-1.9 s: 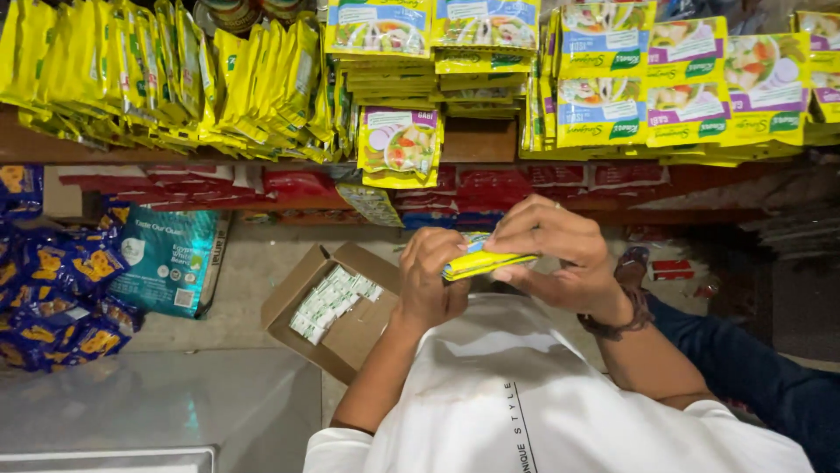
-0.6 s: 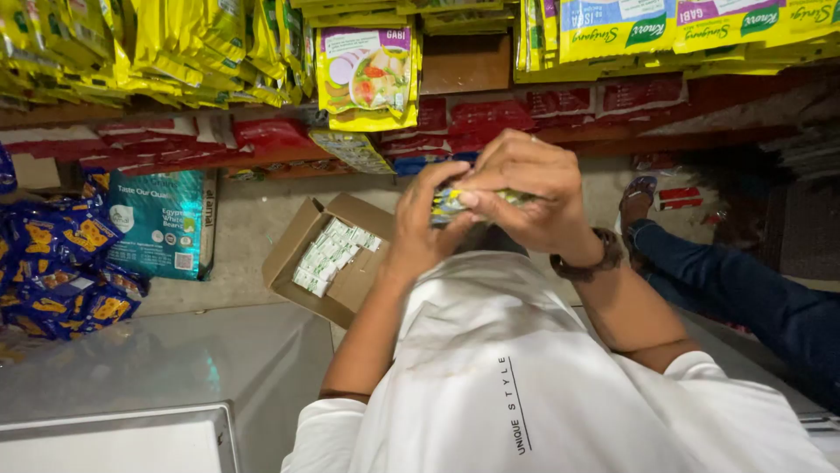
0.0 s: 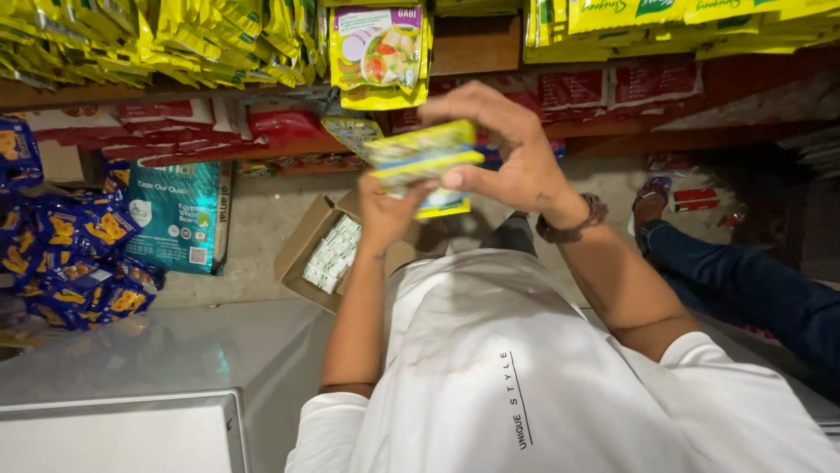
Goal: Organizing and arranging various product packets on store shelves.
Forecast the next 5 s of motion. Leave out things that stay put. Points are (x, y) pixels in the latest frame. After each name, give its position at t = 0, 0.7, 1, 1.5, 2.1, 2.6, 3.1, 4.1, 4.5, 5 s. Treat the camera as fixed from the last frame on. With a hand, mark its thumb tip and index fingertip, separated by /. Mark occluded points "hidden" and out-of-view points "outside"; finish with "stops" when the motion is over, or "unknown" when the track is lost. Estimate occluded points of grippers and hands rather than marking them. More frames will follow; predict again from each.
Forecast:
folded strip of yellow and blue Knorr sachets: (425, 163) (333, 203) (389, 199) (449, 199) (486, 211) (496, 210) (503, 208) (557, 121) outside outside
left hand: (433, 184)/(427, 167) (311, 216)/(310, 183) (386, 204)/(364, 172) (461, 210)/(412, 156) (480, 219)/(453, 174) (481, 220)/(469, 182) (486, 217)/(481, 179) (560, 145)/(494, 63) (699, 44)/outside (664, 40)/outside
right hand: (442, 177)/(428, 128) (437, 172)/(423, 166) (443, 163)/(424, 155) (491, 165)/(473, 160) (537, 197)/(505, 185) (519, 209)/(511, 194) (514, 206)/(509, 193) (584, 149)/(662, 80) outside outside

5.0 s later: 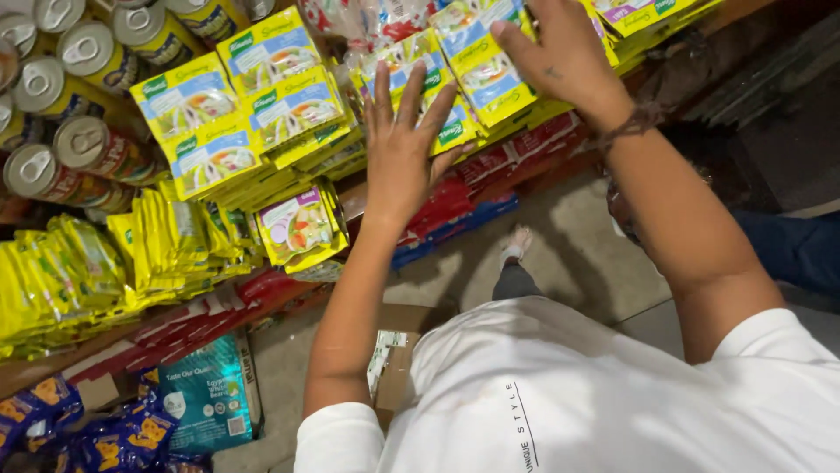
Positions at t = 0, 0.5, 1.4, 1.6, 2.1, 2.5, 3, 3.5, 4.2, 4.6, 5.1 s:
folded strip of yellow and blue Knorr sachets: (486, 59) (480, 62) (463, 136) stops
strip of yellow and blue Knorr sachets: (319, 272) (319, 272) (319, 272) (315, 288) (333, 289) (325, 292) (308, 316) (345, 319) (541, 291) (533, 267) (491, 259)
long strip of yellow Knorr sachets: hidden hidden hidden hidden (272, 299) (270, 304) (275, 310) (291, 300) (348, 284) (350, 309) (350, 309)
left hand: (466, 148)/(454, 85) (463, 148)/(443, 79) (293, 295)/(280, 296) (291, 293)/(284, 300) (310, 307)/(312, 300) (310, 310)/(305, 299) (307, 311)/(303, 309) (309, 307)/(312, 309) (325, 297)/(314, 299) (504, 302)/(490, 280) (482, 296)/(477, 290)
right hand: (497, 32)/outside (498, 40)/(513, 20) (342, 312)/(338, 283) (322, 322)/(311, 274) (334, 312)/(327, 261) (336, 320)/(317, 266) (312, 337)/(289, 302) (370, 343)/(361, 309) (550, 326)/(567, 291) (521, 271)/(540, 252) (484, 230)/(521, 226)

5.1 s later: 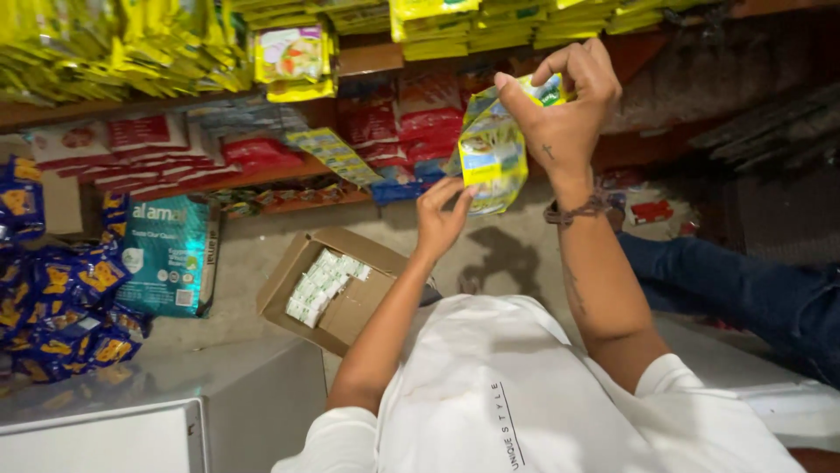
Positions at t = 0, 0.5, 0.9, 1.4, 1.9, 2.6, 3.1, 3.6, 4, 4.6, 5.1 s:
strip of yellow and blue Knorr sachets: (496, 147) (503, 173) (500, 198) (519, 219) (535, 236) (538, 236) (534, 239) (542, 236) (537, 238) (547, 234) (552, 238)
left hand: (473, 191)/(471, 184) (480, 178)/(471, 167) (478, 199)/(469, 193) (494, 219)/(484, 207) (519, 222)/(512, 215) (509, 226)/(519, 213) (500, 220)/(512, 209) (510, 215)/(520, 203) (505, 204)/(515, 192) (535, 220)/(534, 213) (543, 223)/(542, 217)
right hand: (502, 80)/(543, 86) (535, 135)/(523, 138) (505, 195)/(506, 176) (524, 211)/(528, 203) (558, 237)/(549, 215) (564, 227)/(558, 216) (566, 223)/(548, 214) (590, 214)/(552, 214) (571, 207)/(551, 207) (602, 209)/(574, 214) (567, 226)/(565, 221)

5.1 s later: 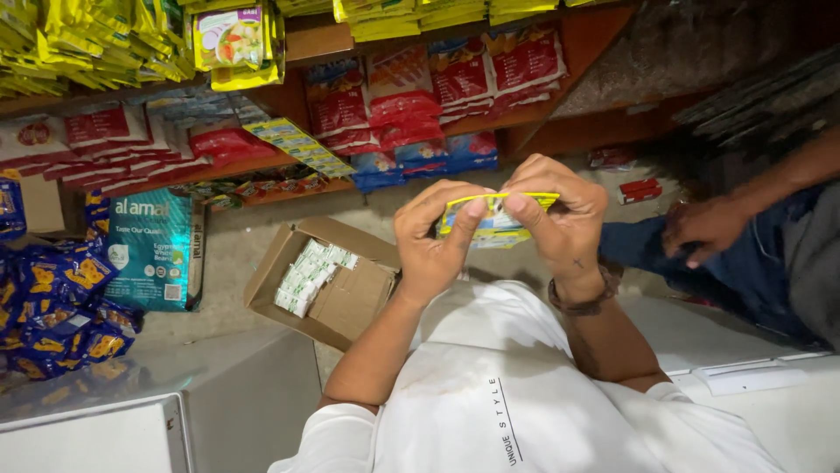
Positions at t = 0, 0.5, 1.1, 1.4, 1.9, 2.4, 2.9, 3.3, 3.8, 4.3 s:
strip of yellow and blue Knorr sachets: (496, 217) (495, 216) (499, 212) (495, 209) (482, 190) (373, 189) (434, 208) (486, 202) (499, 222) (554, 206)
left hand: (482, 201)/(483, 195) (481, 197)/(478, 195) (461, 193)/(488, 186) (473, 200)/(485, 170) (486, 208)/(480, 193) (387, 213)/(374, 187) (422, 237)/(409, 195) (488, 232)/(460, 203) (503, 235)/(486, 211) (553, 216)/(538, 181)
right hand: (505, 203)/(506, 199) (514, 202)/(504, 200) (543, 183)/(505, 187) (539, 180)/(505, 181) (542, 170)/(509, 150) (466, 231)/(450, 208) (506, 164)/(485, 162) (526, 177)/(514, 174) (538, 206)/(523, 204) (622, 192)/(590, 182)

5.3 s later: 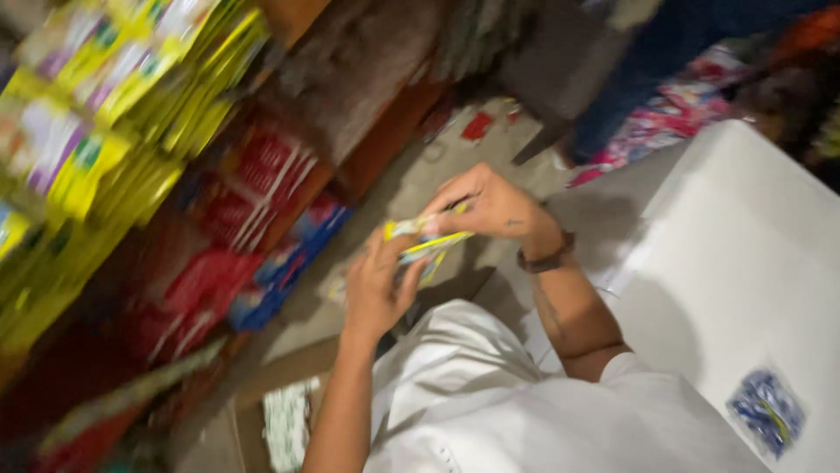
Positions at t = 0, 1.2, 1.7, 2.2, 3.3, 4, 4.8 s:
strip of yellow and blue Knorr sachets: (427, 240) (380, 300) (394, 312) (376, 335) (391, 299) (394, 291) (334, 313)
left hand: (424, 260)/(410, 240) (400, 311)/(394, 293) (399, 327)/(382, 297) (381, 348)/(371, 330) (387, 322)/(380, 312) (397, 302)/(375, 299) (355, 317)/(277, 305)
right hand: (433, 230)/(423, 222) (373, 293)/(371, 284) (364, 330)/(360, 319) (344, 344)/(345, 332) (404, 291)/(392, 278) (410, 255)/(400, 260) (334, 313)/(325, 284)

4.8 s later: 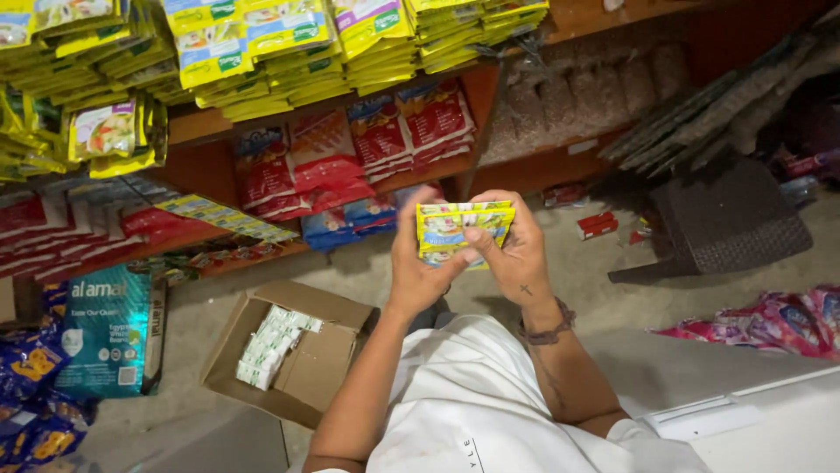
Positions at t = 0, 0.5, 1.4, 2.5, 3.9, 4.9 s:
strip of yellow and blue Knorr sachets: (462, 231) (432, 237) (330, 260) (404, 241) (463, 245) (448, 274)
left hand: (470, 248)/(423, 194) (435, 252)/(427, 236) (319, 276)/(308, 247) (410, 258)/(389, 230) (460, 276)/(440, 224) (434, 308)/(418, 247)
right hand: (468, 229)/(477, 204) (443, 238)/(447, 205) (436, 226)/(423, 224) (433, 208)/(415, 204) (481, 218)/(472, 222) (439, 237)/(436, 239)

